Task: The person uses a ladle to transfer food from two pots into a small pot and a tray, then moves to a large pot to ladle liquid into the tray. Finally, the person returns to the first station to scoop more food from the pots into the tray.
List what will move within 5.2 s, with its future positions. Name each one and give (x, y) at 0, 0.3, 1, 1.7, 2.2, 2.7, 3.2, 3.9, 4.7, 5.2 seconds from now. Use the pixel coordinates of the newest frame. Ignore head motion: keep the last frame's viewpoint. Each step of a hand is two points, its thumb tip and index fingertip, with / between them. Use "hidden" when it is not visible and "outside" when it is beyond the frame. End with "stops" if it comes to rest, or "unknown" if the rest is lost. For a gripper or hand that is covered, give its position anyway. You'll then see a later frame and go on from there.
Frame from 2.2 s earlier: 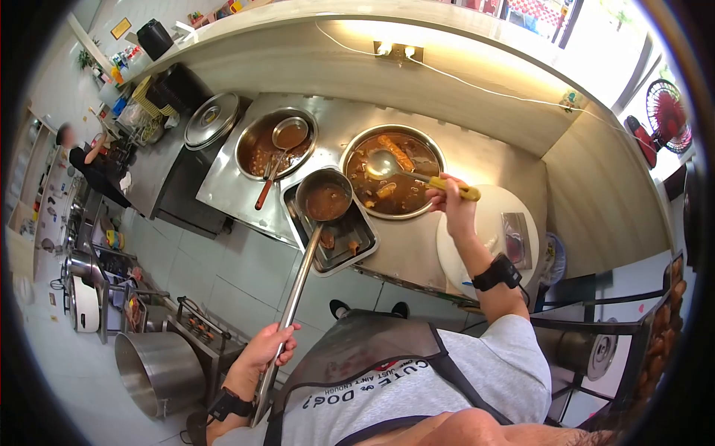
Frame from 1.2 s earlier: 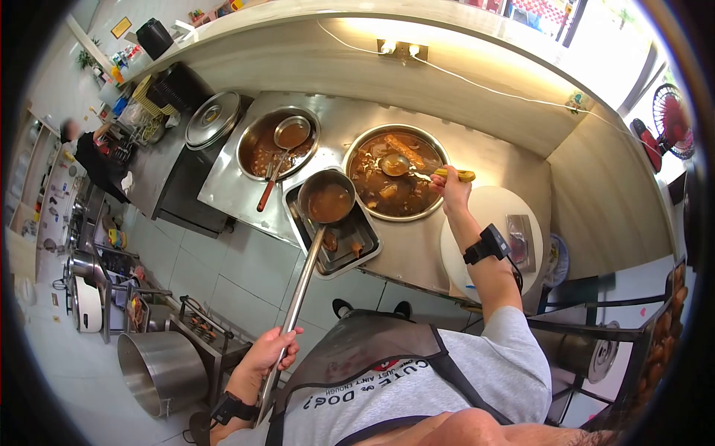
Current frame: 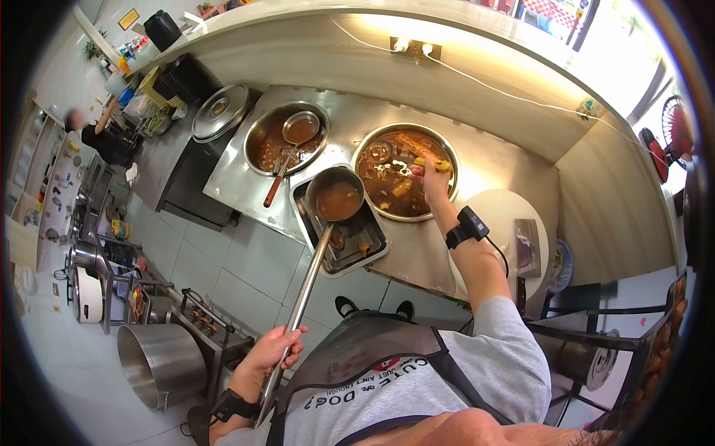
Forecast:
yellow-handled ladle: (407, 161) (403, 170) (426, 181) (370, 200) (454, 170) (456, 162) (448, 150) (427, 144) (409, 152) (401, 171)
right hand: (427, 156)/(423, 156) (425, 168)/(420, 166) (455, 180)/(448, 178) (398, 231)/(392, 214) (482, 170)/(477, 171) (480, 159)/(477, 160) (467, 146)/(465, 148) (446, 134)/(442, 137) (428, 142)/(424, 143) (431, 165)/(426, 164)

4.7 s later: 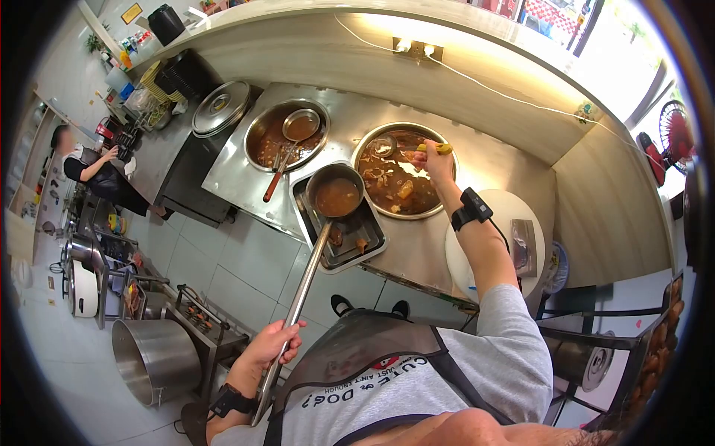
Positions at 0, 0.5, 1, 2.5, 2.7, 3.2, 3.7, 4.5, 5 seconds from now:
long-handled steel ladle: (316, 255) (315, 256) (314, 258) (321, 261) (324, 261) (313, 285) (300, 326) (360, 281) (337, 281)
yellow-handled ladle: (409, 151) (400, 169) (421, 173) (440, 215) (433, 218) (428, 225) stops
rectangular steel tray with meat pieces: (340, 226) (340, 226) (340, 226) (340, 226) (340, 226) (340, 226) (340, 226) (336, 227) (294, 279)
left hand: (296, 327)/(304, 327) (296, 327)/(305, 327) (296, 327)/(303, 328) (299, 324)/(308, 328) (299, 324)/(309, 328) (301, 321)/(313, 326) (297, 311)/(309, 320) (328, 270)/(326, 272) (282, 325)/(279, 327)
right hand: (427, 141)/(423, 141) (430, 163)/(425, 163) (457, 168)/(449, 169) (451, 244)/(440, 225) (447, 242)/(432, 228) (429, 271)/(422, 266) (285, 371)/(285, 371) (433, 369)/(439, 368) (461, 353)/(459, 342)

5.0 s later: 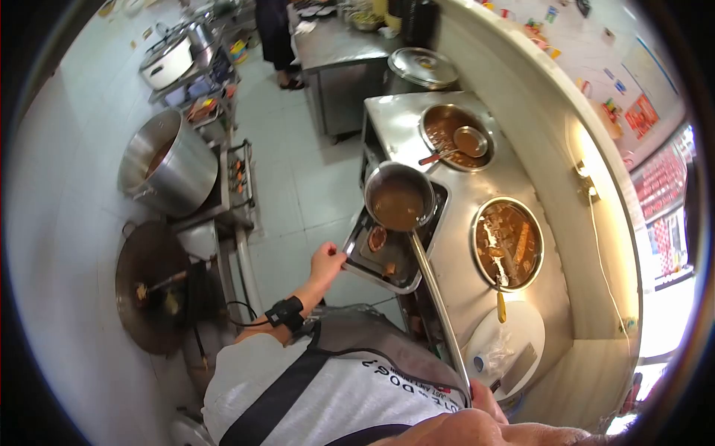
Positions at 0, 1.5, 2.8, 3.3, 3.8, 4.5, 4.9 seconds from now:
long-handled steel ladle: (426, 268) (163, 105) (166, 104) (162, 115) (157, 128) (159, 128) (163, 134)
rectangular steel tray with meat pieces: (394, 234) (153, 154) (159, 150) (161, 142) (165, 151) stops
left hand: (345, 255)/(340, 254) (161, 184)/(159, 188) (172, 162)/(172, 166) (180, 153)/(181, 153) (192, 138)/(193, 136) (197, 140)/(198, 138) (196, 138)/(199, 134)
right hand: (454, 393)/(455, 385) (189, 106)/(194, 103) (197, 85)/(201, 82) (185, 102)/(187, 102) (175, 112)/(174, 113) (177, 111)/(175, 111) (177, 120)/(176, 121)

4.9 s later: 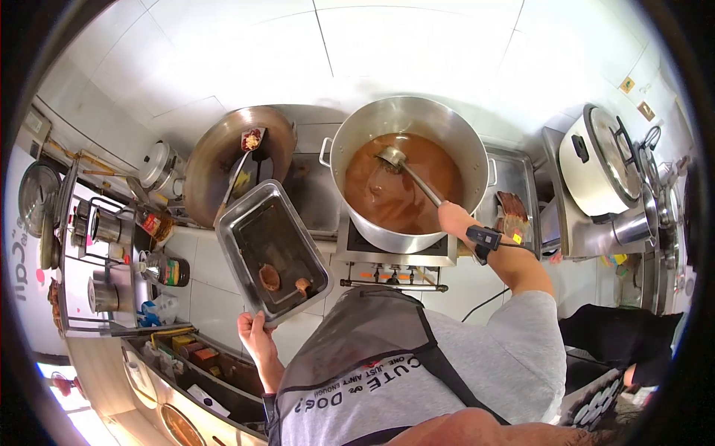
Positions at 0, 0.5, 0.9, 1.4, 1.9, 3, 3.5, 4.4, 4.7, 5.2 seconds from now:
long-handled steel ladle: (425, 188) (418, 194) (410, 197) (415, 200) (411, 217) (417, 197) (415, 170) (425, 152) (418, 146) (411, 141)
rectangular steel tray with meat pieces: (274, 252) (271, 258) (269, 253) (269, 242) (273, 237) (302, 217) (310, 193) (320, 178) stops
left hand: (259, 313)/(255, 321) (262, 322)/(257, 327) (259, 319)/(254, 323) (254, 310)/(250, 314) (252, 304)/(247, 308) (280, 275)/(278, 272) (291, 247)/(289, 244) (302, 227)/(300, 226) stops
right hand: (446, 217)/(448, 213) (440, 223)/(444, 222) (418, 217)/(424, 216) (434, 227)/(443, 230) (437, 258)/(444, 260) (454, 262)/(460, 263) (459, 227)/(470, 230) (469, 212)/(475, 214) (466, 206)/(468, 206) (461, 197)/(464, 198)

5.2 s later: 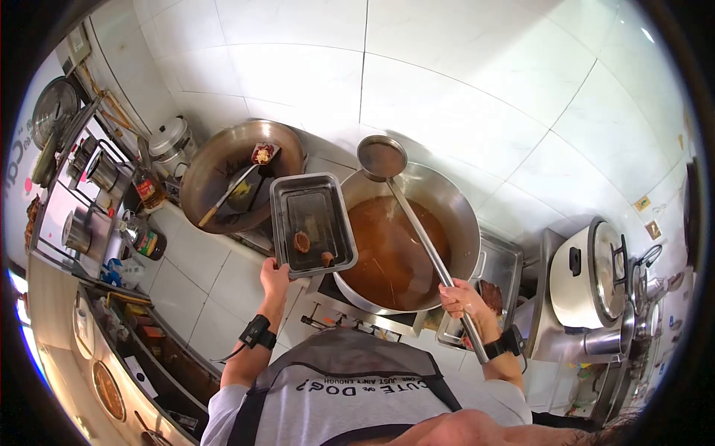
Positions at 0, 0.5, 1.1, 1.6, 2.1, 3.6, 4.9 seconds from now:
long-handled steel ladle: (414, 222) (410, 213) (413, 232) (317, 327) (145, 367) (79, 363) (83, 365)
rectangular steel tray with meat pieces: (313, 225) (319, 224) (319, 224) (299, 252) (148, 315) (118, 415) (118, 432)
left hand: (287, 265)/(283, 263) (292, 263)/(290, 262) (295, 263)/(290, 261) (279, 287)/(275, 284) (162, 346)/(159, 344) (141, 431)/(142, 435) outside
right hand: (443, 289)/(445, 291) (435, 280)/(438, 281) (454, 308)/(460, 312) (395, 432)/(400, 430) (239, 445)/(240, 440) (86, 348)/(84, 343) (95, 346)/(92, 341)

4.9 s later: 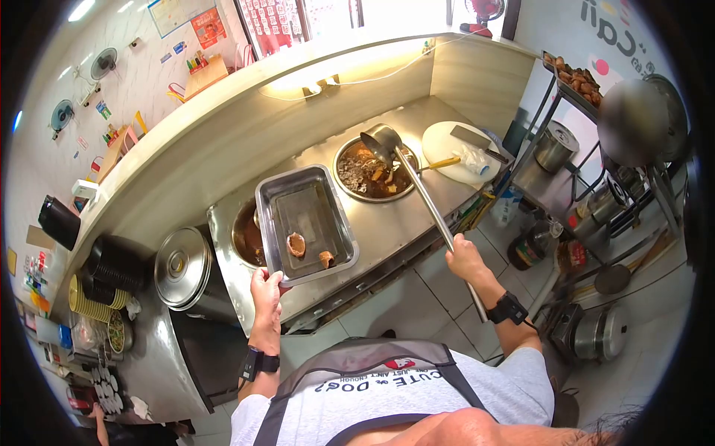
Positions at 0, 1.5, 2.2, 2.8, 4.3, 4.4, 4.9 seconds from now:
long-handled steel ladle: (423, 193) outside hidden outside outside outside outside
rectangular steel tray with meat pieces: (306, 224) (441, 434) outside outside outside outside outside
left hand: (279, 271)/(275, 272) (387, 409)/(387, 405) outside outside outside outside outside
right hand: (449, 250)/(457, 245) outside unknown

